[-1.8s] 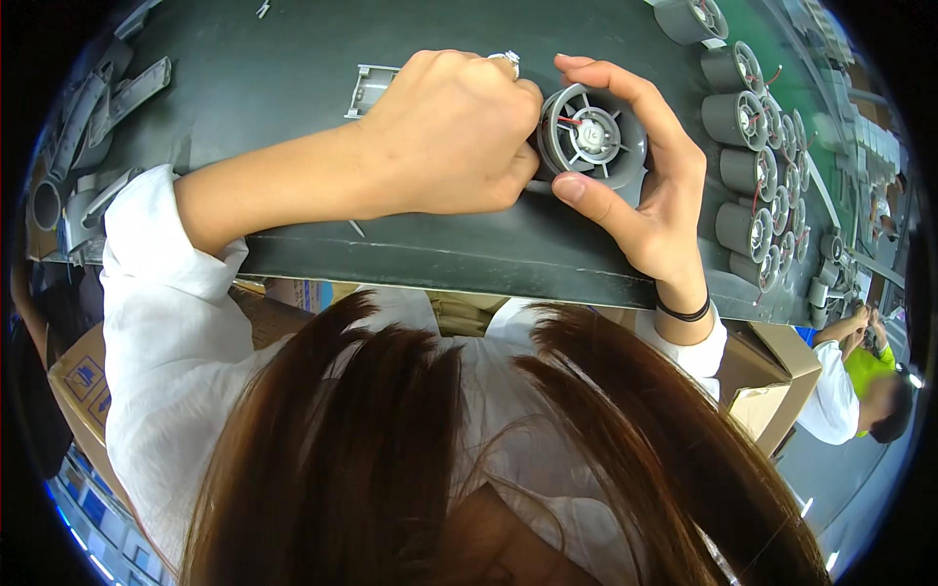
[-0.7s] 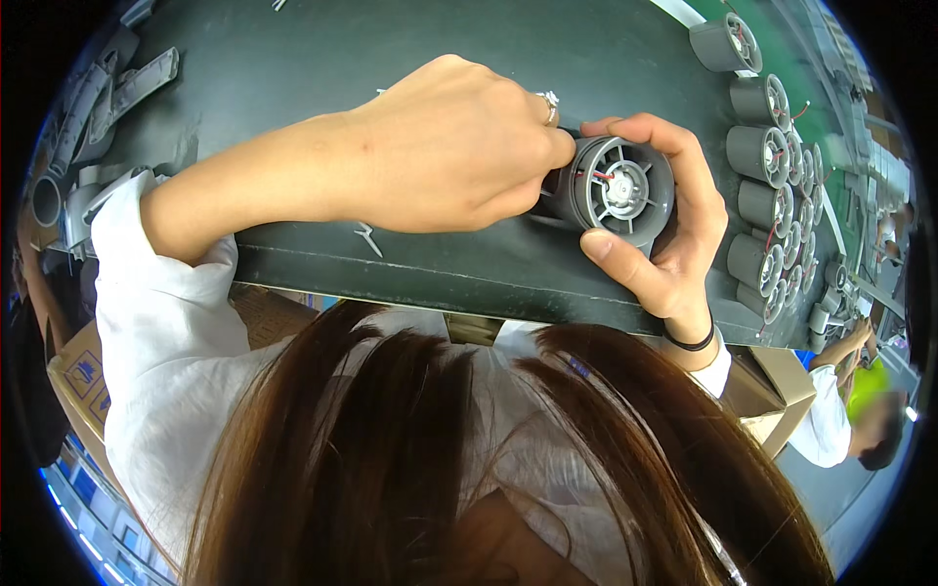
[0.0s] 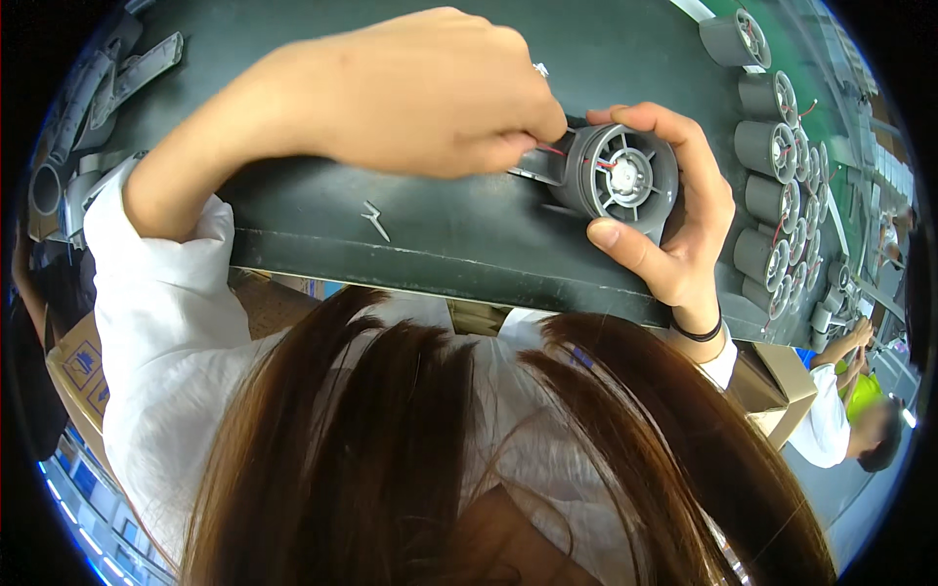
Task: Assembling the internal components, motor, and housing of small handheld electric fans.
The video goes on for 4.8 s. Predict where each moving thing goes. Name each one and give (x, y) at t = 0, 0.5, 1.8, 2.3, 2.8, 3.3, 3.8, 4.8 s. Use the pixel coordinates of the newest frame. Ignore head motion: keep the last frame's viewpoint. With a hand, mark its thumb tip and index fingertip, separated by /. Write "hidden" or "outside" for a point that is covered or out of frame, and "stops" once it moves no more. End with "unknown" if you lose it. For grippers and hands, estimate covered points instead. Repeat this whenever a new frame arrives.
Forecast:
gray fan housing with handle: (566, 168) (573, 168) (577, 155) (567, 157) (557, 165) (541, 166) (555, 146) hidden
round gray fan motor with red wire: (624, 177) (641, 155) (630, 164) (613, 171) (606, 174) (585, 172) (608, 147) hidden
left hand: (502, 141)/(499, 131) (519, 128)/(485, 117) (501, 139)/(518, 127) (473, 148)/(479, 133) (461, 158)/(468, 146) (437, 165)/(448, 154) (498, 167)/(484, 122) unknown
right hand: (592, 219)/(622, 119) (591, 239)/(631, 83) (587, 186)/(634, 101) (593, 193)/(611, 101) (562, 184)/(603, 109) (560, 188)/(598, 112) (569, 191)/(602, 120) (610, 225)/(662, 116)

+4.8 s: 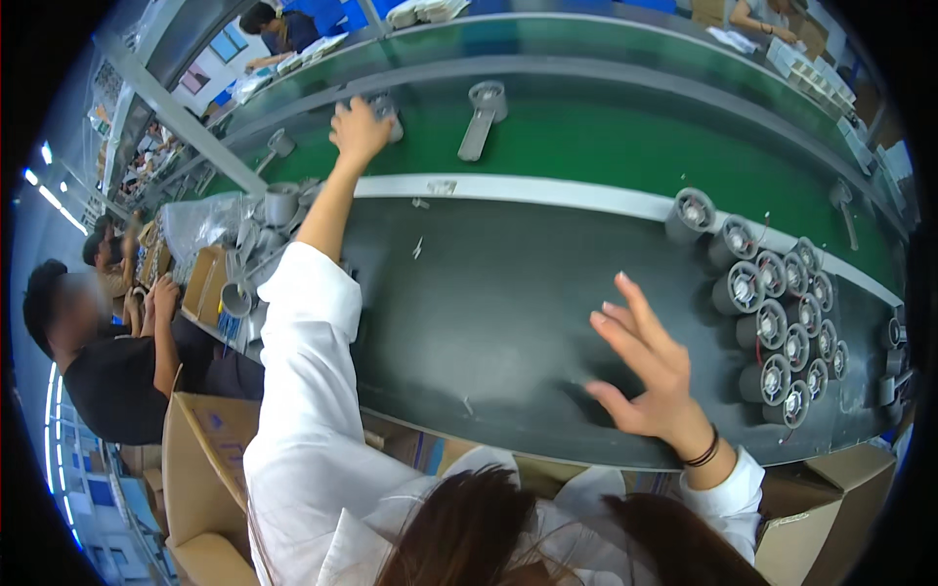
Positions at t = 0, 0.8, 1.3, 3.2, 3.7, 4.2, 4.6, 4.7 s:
gray fan housing with handle: (381, 123) (346, 143) (322, 158) stops
round gray fan motor with red wire: (384, 110) (346, 133) (320, 152) (320, 152) (320, 152) hidden hidden hidden
gray fan housing with handle: hidden hidden (270, 176) (601, 317) (593, 308) (590, 325) (590, 336) (597, 341)
round gray fan motor with red wire: (690, 214) (690, 214) (690, 214) (690, 214) (688, 209) (660, 277) (691, 283) (698, 286)
left hand: (390, 120)/(359, 102) (287, 186)/(277, 168) (275, 173)/(286, 149) (579, 348)/(605, 312) (555, 312)/(573, 280) (555, 343)/(566, 301) (568, 349)/(582, 299) (581, 340)/(591, 285)
right hand: (590, 389)/(599, 318) outside outside/(732, 505) (601, 344)/(618, 293) (662, 224)/(682, 194) (643, 289)/(658, 246) (672, 302)/(685, 248) (677, 308)/(693, 249)

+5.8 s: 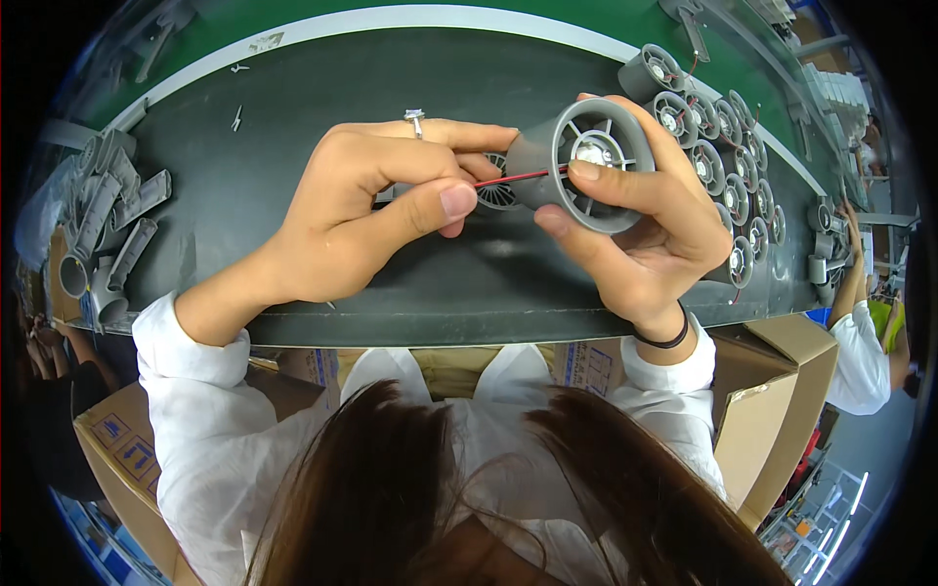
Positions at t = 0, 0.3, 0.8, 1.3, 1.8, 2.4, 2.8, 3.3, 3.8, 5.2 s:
gray fan housing with handle: (491, 183) (491, 183) (473, 174) (478, 180) (479, 189) (484, 208) (469, 202) (470, 194) (469, 188) (448, 223)
round gray fan motor with red wire: (589, 164) (524, 190) (545, 157) (479, 185) (458, 198) (445, 182) (395, 225) (395, 220) (424, 185) (402, 227)
left hand: (465, 197)/(460, 206) (452, 178)/(427, 192) (433, 207)/(423, 152) (433, 207)/(444, 165) (463, 194)/(447, 183) (465, 200)/(445, 188) (450, 214)/(443, 203) (451, 207)/(444, 195) (452, 199)/(435, 184) (416, 218)/(415, 209)
right hand: (543, 214)/(573, 163) (538, 180)/(525, 162) (586, 185)/(577, 154) (546, 191)/(516, 178) (524, 201)/(510, 177) (486, 183)/(509, 138) (457, 231)/(486, 186) (457, 223)/(483, 174) (489, 187)/(507, 140) (473, 237)/(488, 201)

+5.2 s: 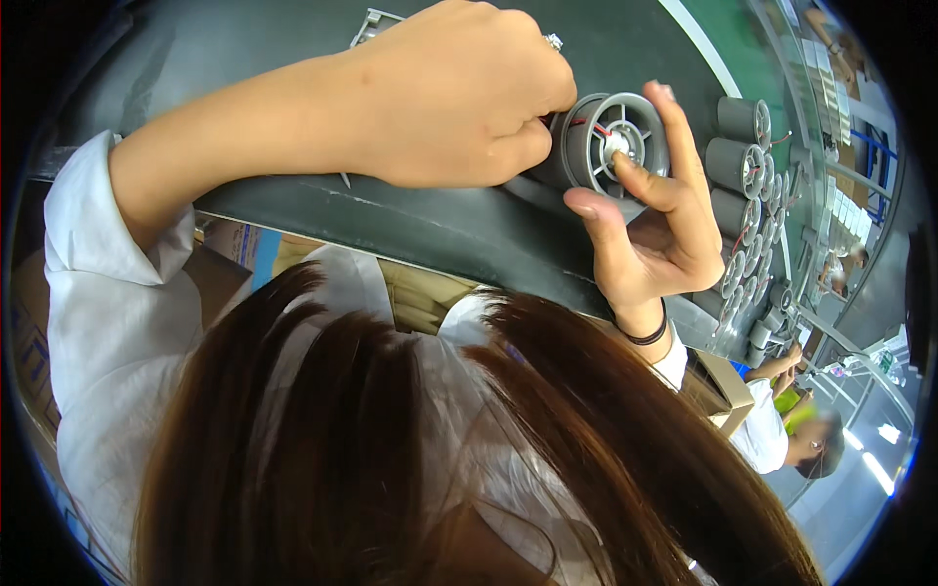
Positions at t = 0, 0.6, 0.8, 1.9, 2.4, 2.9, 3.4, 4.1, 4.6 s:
gray fan housing with handle: (557, 146) (566, 146) (563, 148) (559, 165) (551, 173) (520, 163) (527, 153) hidden hidden
round gray fan motor with red wire: (616, 145) (615, 153) (615, 155) (606, 170) (601, 181) (576, 187) (587, 181) hidden hidden
left hand: (523, 120)/(520, 109) (514, 123)/(506, 113) (499, 128)/(497, 118) (488, 122)/(492, 108) (480, 115)/(480, 103) (437, 142)/(443, 120) (429, 161)/(394, 124) unknown
right hand: (583, 179)/(621, 152) (580, 154)/(608, 76) (578, 158)/(600, 81) (544, 159)/(589, 87) (546, 181)/(586, 95) (541, 189)/(562, 99) (500, 198)/(545, 124) (546, 174)/(565, 135) (539, 190)/(569, 148)

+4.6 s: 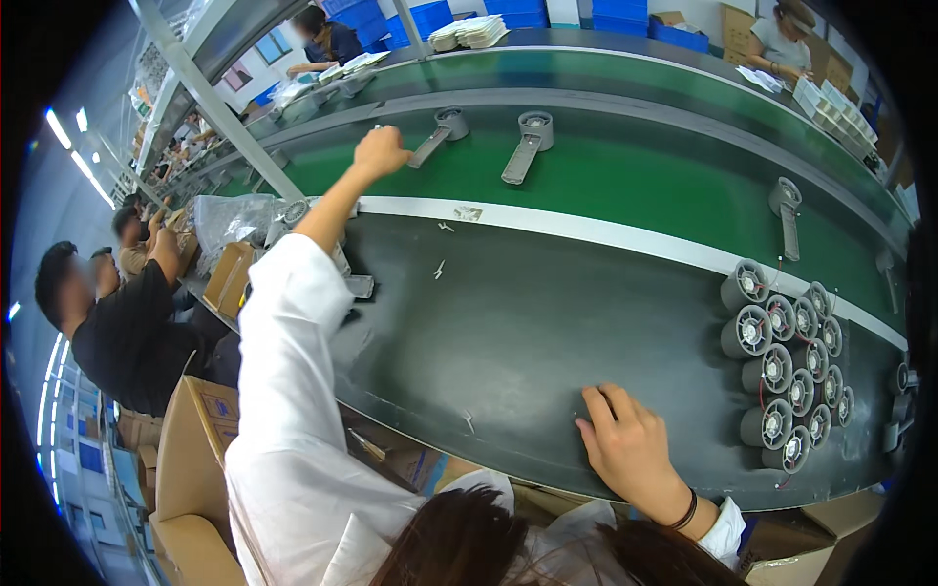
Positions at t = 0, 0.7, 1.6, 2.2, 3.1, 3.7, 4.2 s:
gray fan housing with handle: hidden (334, 249) (604, 330) (578, 374) (584, 356) (573, 366) (579, 354)
left hand: (410, 161)/(396, 152) (341, 246)/(344, 236) (555, 334)/(587, 292) (596, 385)/(621, 357) (599, 383)/(623, 357) (583, 339)/(584, 324) (576, 328)/(582, 312)
right hand: (584, 425)/(589, 394) (588, 432)/(593, 401) (596, 425)/(653, 313) (603, 421)/(665, 308) (586, 407)/(576, 385) (606, 412)/(580, 428) (632, 367)/(622, 325)

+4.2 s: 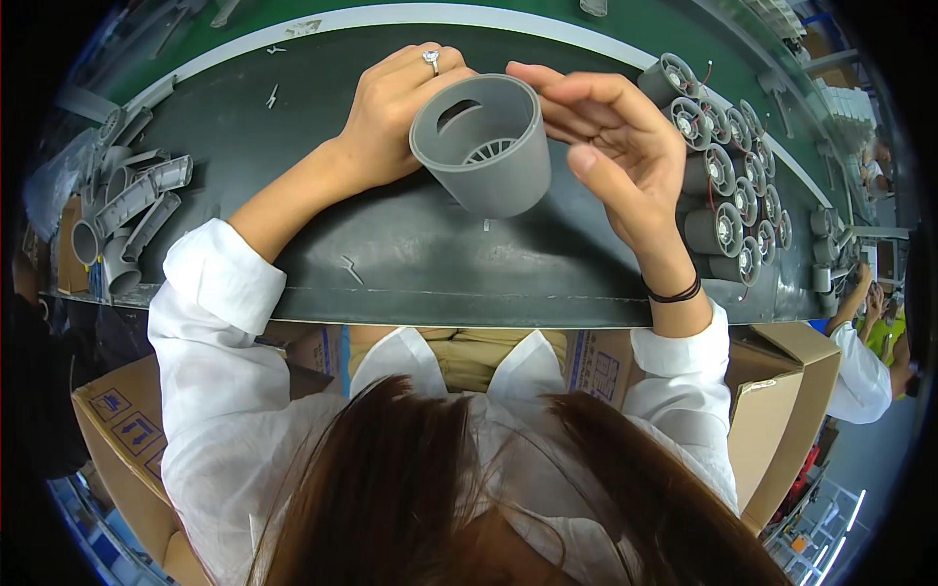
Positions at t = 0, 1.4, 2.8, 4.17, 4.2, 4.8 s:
gray fan housing with handle: (481, 146) (476, 141) (519, 185) stops
round gray fan motor with red wire: (668, 81) (670, 77) (613, 103) (606, 148) (606, 148) (569, 196)
left hand: (469, 115)/(477, 90) (430, 137)/(470, 93) (504, 231)/(506, 117) (502, 135)/(483, 151) (498, 136)/(480, 150) (467, 159)/(438, 175)
right hand: (579, 141)/(552, 87) (657, 90)/(678, 69) (611, 133)/(615, 55) (548, 216)/(580, 133) (551, 217)/(583, 132) (535, 217)/(522, 176)

